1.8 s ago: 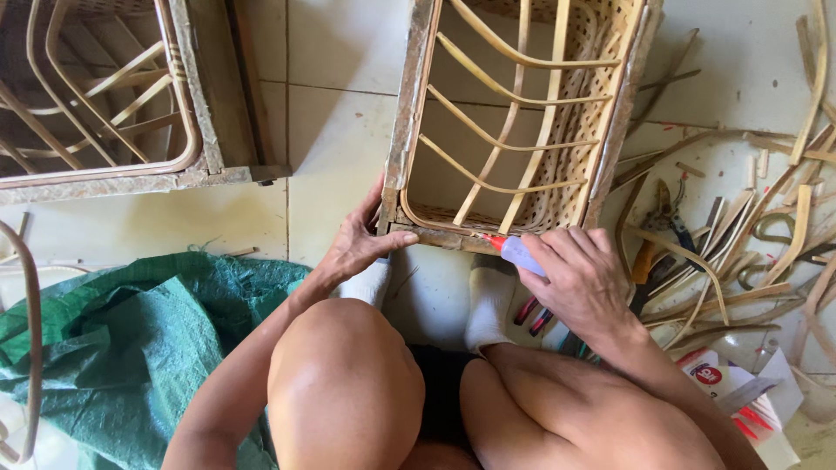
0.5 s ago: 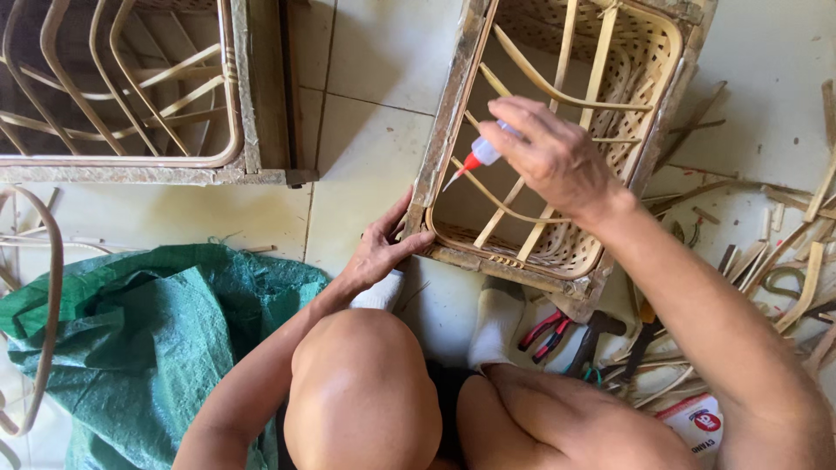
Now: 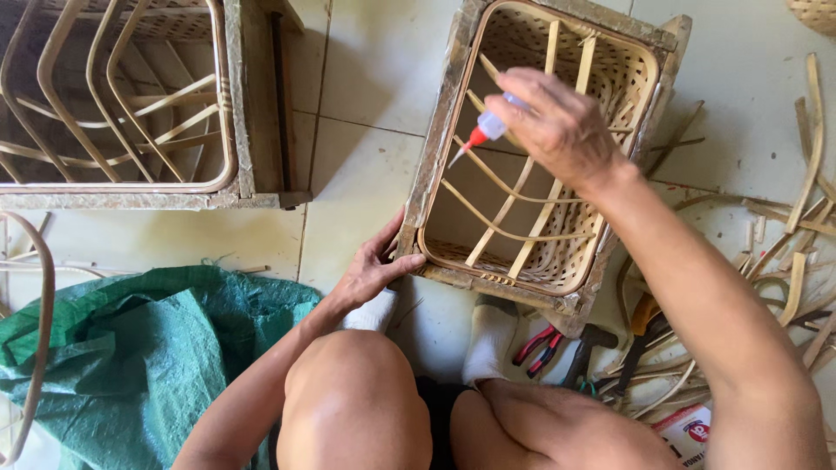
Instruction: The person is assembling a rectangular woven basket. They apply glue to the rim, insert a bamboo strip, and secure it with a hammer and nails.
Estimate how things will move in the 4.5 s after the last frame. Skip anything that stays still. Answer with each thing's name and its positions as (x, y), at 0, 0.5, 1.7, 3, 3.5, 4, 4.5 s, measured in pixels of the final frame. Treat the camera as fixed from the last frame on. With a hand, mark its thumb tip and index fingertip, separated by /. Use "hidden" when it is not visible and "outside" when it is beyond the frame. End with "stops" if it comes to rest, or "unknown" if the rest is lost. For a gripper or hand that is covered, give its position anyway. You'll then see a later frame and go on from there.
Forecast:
glue bottle with red nozzle: (494, 123) (495, 90) (520, 16) (676, 91) (670, 88) (646, 56) (647, 50)
left hand: (419, 262)/(407, 208) (421, 265)/(408, 209) (420, 265)/(409, 208) (413, 133)/(411, 118) (556, 37)/(566, 7) (573, 35)/(581, 1) (569, 36)/(576, 2)
right hand: (503, 109)/(494, 101) (506, 73)/(492, 70) outside (659, 105)/(690, 75) (652, 101)/(685, 70) (641, 73)/(665, 40) (644, 62)/(662, 34)

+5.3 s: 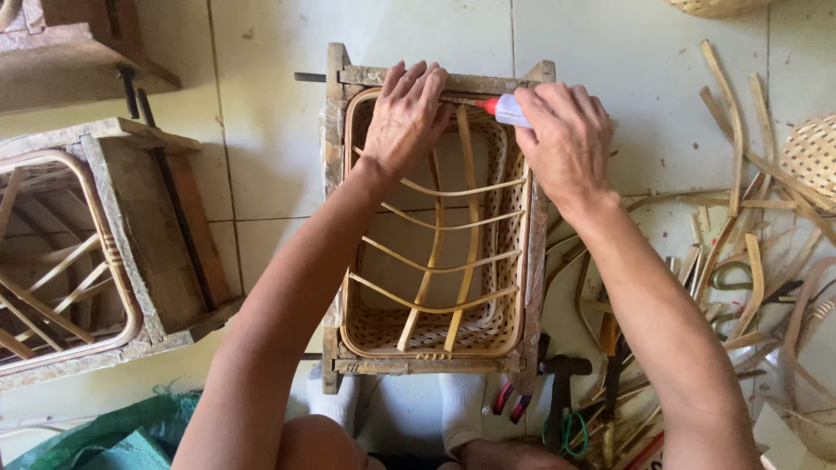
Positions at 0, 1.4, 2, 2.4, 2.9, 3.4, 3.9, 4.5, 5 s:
glue bottle with red nozzle: (511, 110) (505, 113) (622, 138) (565, 146) stops
left hand: (444, 104)/(438, 69) (445, 104)/(438, 73) (445, 103)/(436, 92) (444, 100)/(433, 93) (425, 92)/(430, 79) (442, 95)/(438, 83) (449, 98)/(451, 82) (445, 94)/(448, 88) (430, 100)/(454, 81)
right hand: (521, 119)/(522, 98) (516, 126)/(516, 104) (601, 142)/(611, 137) (547, 150)/(566, 142) (572, 149)/(577, 146) (447, 135)/(473, 80) (479, 139)/(488, 129) (513, 167)/(514, 163) (525, 190)/(528, 185)

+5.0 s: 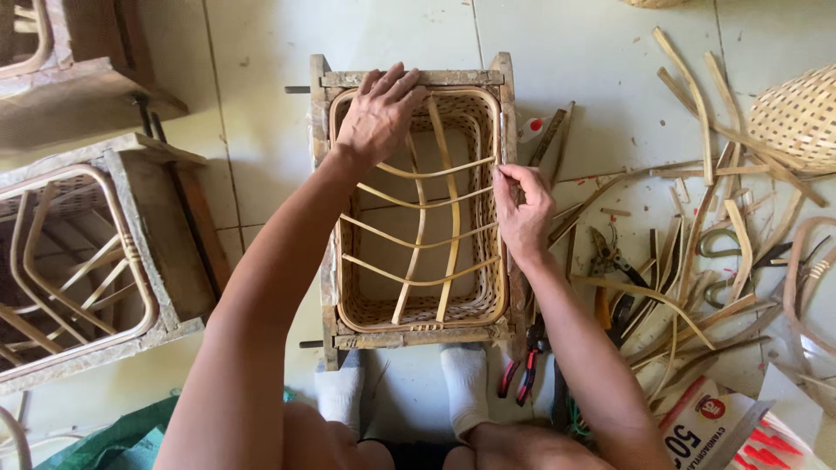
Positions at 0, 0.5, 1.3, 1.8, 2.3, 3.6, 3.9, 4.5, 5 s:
woven basket in wooden mold: (418, 210) (418, 210) (422, 208) (371, 126) (398, 162) (421, 226) (398, 219) (383, 217) (385, 217)
long wooden-handled knife: hidden hidden hidden hidden hidden (658, 371) (588, 376) (592, 340) (584, 350)
left hand: (404, 103)/(424, 84) (264, 98)/(276, 112) (303, 95)/(350, 107) (79, 16)/outside (331, 296)/(334, 299) (424, 325)/(419, 287) (458, 328)/(456, 283) (455, 318)/(458, 279) (450, 315)/(459, 281)
right hand: (499, 174)/(502, 170) (544, 164)/(539, 168) (520, 128)/(506, 143) (704, 44)/outside (485, 297)/(495, 302) (640, 365)/(645, 369) (578, 373)/(571, 336) (551, 318)/(514, 287) (537, 327)/(511, 298)

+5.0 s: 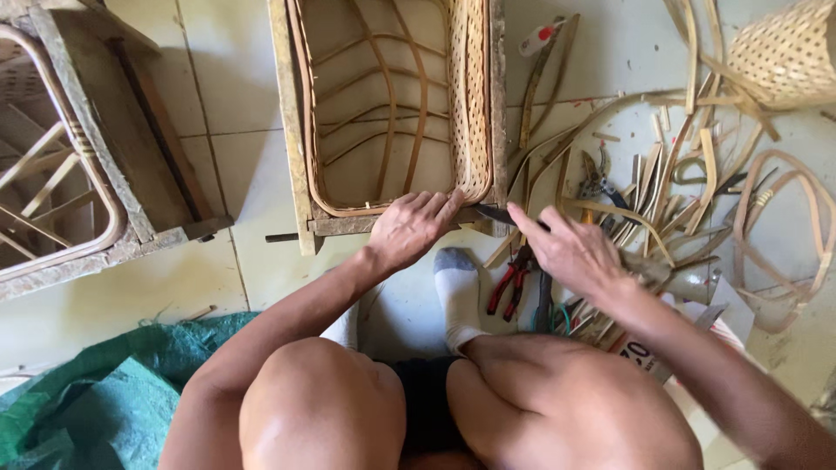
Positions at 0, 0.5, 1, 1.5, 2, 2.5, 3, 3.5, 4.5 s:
woven basket in wooden mold: (392, 98) (392, 97) (392, 93) (392, 93) (401, 92) (406, 81) (398, 91) (392, 82) (403, 81)
long wooden-handled knife: (581, 251) (574, 269) (579, 245) (593, 265) (448, 265) (448, 261) (427, 287) (370, 222) (238, 71)
left hand: (446, 226)/(457, 188) (447, 223)/(456, 188) (445, 220)/(455, 189) (432, 239)/(433, 191) (305, 221)/(301, 194) (319, 209)/(302, 178) (338, 205)/(301, 170) (346, 210)/(298, 170) (339, 197)/(289, 163)
right hand: (534, 234)/(510, 206) (528, 229)/(521, 228) (521, 207)/(528, 222) (532, 226)/(528, 216) (405, 261)/(378, 231) (374, 242)/(364, 223) (382, 277)/(370, 237) (412, 229)/(379, 207) (267, 96)/(280, 93)

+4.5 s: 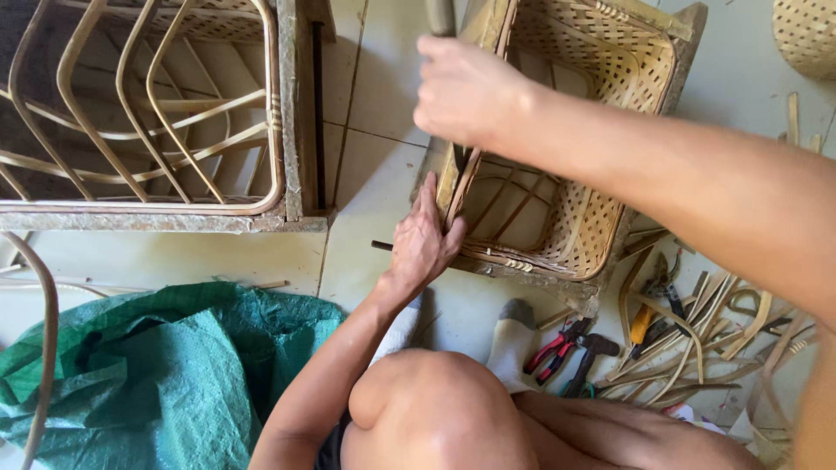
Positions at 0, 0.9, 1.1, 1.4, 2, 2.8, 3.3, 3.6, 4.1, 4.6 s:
woven basket in wooden mold: (568, 144) (549, 149) (547, 149) (546, 154) (542, 160) (533, 158) (512, 162) (509, 164) (507, 165) (525, 144)
long wooden-handled knife: (449, 85) (731, 54) (721, 2) outside outside (795, 37) (766, 81) (718, 57) (753, 68) (683, 238)
left hand: (460, 218)/(425, 171) (502, 137)/(448, 77) (481, 126)/(450, 80) (494, 130)/(450, 75) (476, 135)/(447, 84) (492, 123)/(455, 61) (588, 73)/(554, 25) (590, 72)/(552, 31) (589, 67)/(559, 26) (616, 147)/(601, 116)
right hand: (460, 115)/(474, 117) (651, 40)/(649, 36) (638, 0)/(634, 3) outside outside (735, 9)/(742, 13) (694, 75)/(690, 67) (680, 70)/(680, 74) (704, 76)/(713, 81) (672, 189)/(656, 198)

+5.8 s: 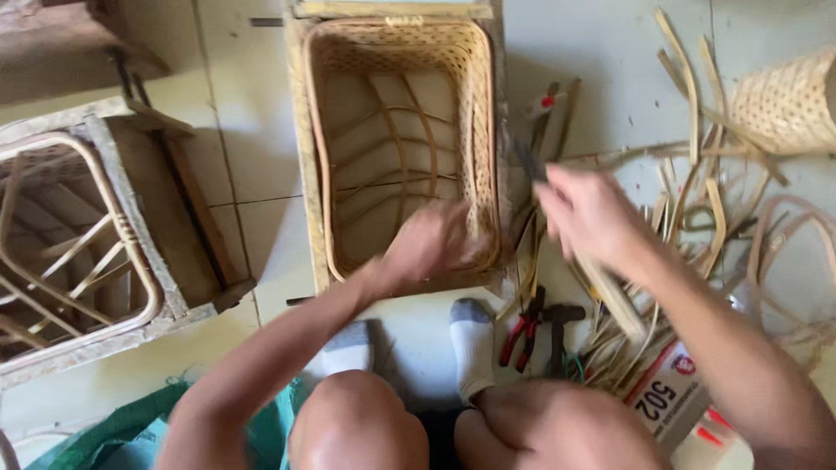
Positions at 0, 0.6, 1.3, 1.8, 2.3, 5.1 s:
woven basket in wooden mold: (402, 146) (403, 142) (412, 138) (403, 138) (406, 140) (382, 204)
long wooden-handled knife: (579, 242) (579, 326) (611, 315) (626, 340) hidden hidden
green woven sack: (131, 431) (131, 431) (131, 431) (131, 431) (131, 431) outside
left hand: (481, 244)/(464, 202) (446, 280)/(439, 263) (341, 140)/(297, 122) (345, 152)/(280, 123) (325, 134)/(308, 133) (159, 446)/(159, 436)
right hand: (540, 204)/(539, 216) (535, 282)/(534, 297) (600, 300)/(597, 290) (611, 348)/(617, 342) (565, 242)/(583, 216) (443, 244)/(436, 223)

